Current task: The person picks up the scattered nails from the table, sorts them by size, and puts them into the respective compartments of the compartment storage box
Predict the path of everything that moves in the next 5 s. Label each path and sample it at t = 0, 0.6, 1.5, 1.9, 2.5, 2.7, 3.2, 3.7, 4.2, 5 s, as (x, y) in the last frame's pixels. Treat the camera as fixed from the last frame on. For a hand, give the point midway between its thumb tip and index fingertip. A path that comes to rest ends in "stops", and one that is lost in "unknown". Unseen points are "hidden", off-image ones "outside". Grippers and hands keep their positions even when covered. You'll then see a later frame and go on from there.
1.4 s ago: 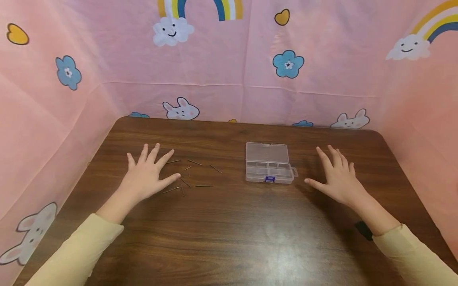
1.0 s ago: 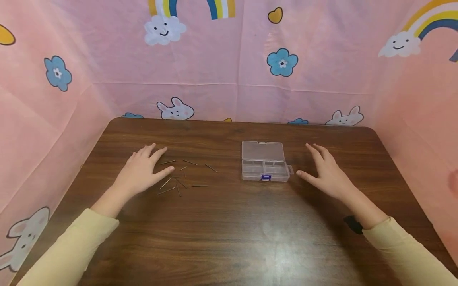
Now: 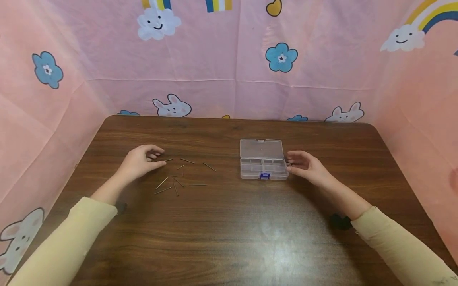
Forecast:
long metal nail: (167, 160) (167, 161) (167, 158) (167, 158) (185, 152) (194, 152) (215, 151) (240, 156) (251, 162) (252, 168)
left hand: (158, 157) (157, 160) (157, 159) (157, 158) (175, 153) (183, 153) (204, 153) (229, 156) (241, 161) (241, 166)
right hand: (280, 161) (278, 166) (277, 169) stops

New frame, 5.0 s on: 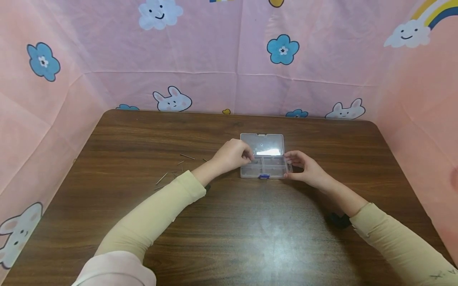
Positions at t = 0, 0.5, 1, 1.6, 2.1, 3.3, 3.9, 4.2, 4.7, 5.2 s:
long metal nail: (188, 156) (188, 156) (188, 156) (188, 156) (188, 156) (191, 157) (202, 153) (211, 150) (227, 149) (240, 148)
left hand: (242, 160) (238, 156) (218, 149) (196, 148) (187, 151) (182, 156) (191, 152) (200, 150) (217, 148) (231, 148)

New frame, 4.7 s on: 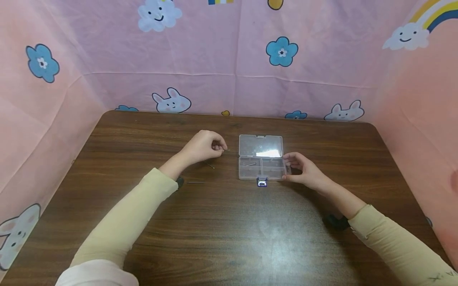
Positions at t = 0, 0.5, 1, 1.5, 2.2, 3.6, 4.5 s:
long metal nail: (225, 151) (240, 150) (250, 153) (252, 159) (252, 160) hidden hidden
left hand: (216, 150) (229, 149) (242, 153) (245, 157) (245, 159) (221, 151) (204, 156)

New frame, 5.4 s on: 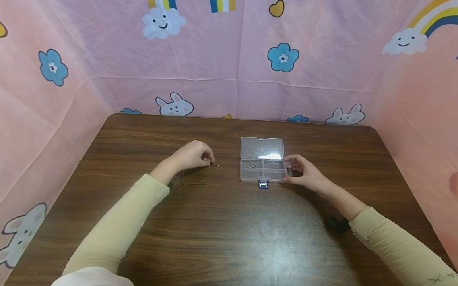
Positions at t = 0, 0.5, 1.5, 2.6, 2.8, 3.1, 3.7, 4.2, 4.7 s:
long metal nail: (213, 164) (216, 164) (239, 160) (252, 166) (253, 166) (253, 166) hidden hidden hidden
left hand: (204, 163) (206, 162) (230, 158) (244, 164) (244, 165) (244, 165) (234, 161) (214, 158) (200, 165)

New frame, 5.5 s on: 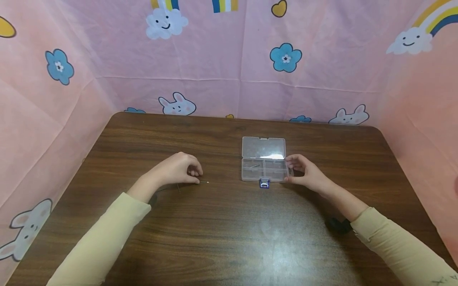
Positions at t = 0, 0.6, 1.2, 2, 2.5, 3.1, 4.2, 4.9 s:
long metal nail: (200, 182) (201, 181) (205, 179) (227, 165) (242, 160) (253, 162) stops
left hand: (193, 179) (192, 180) (196, 177) (217, 164) (231, 159) (244, 161) stops

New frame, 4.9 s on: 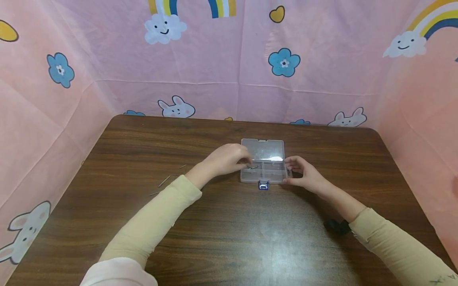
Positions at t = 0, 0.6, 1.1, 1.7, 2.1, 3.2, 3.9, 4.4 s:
left hand: (241, 164) (221, 164) (204, 163) (186, 165) (174, 168) (157, 180) stops

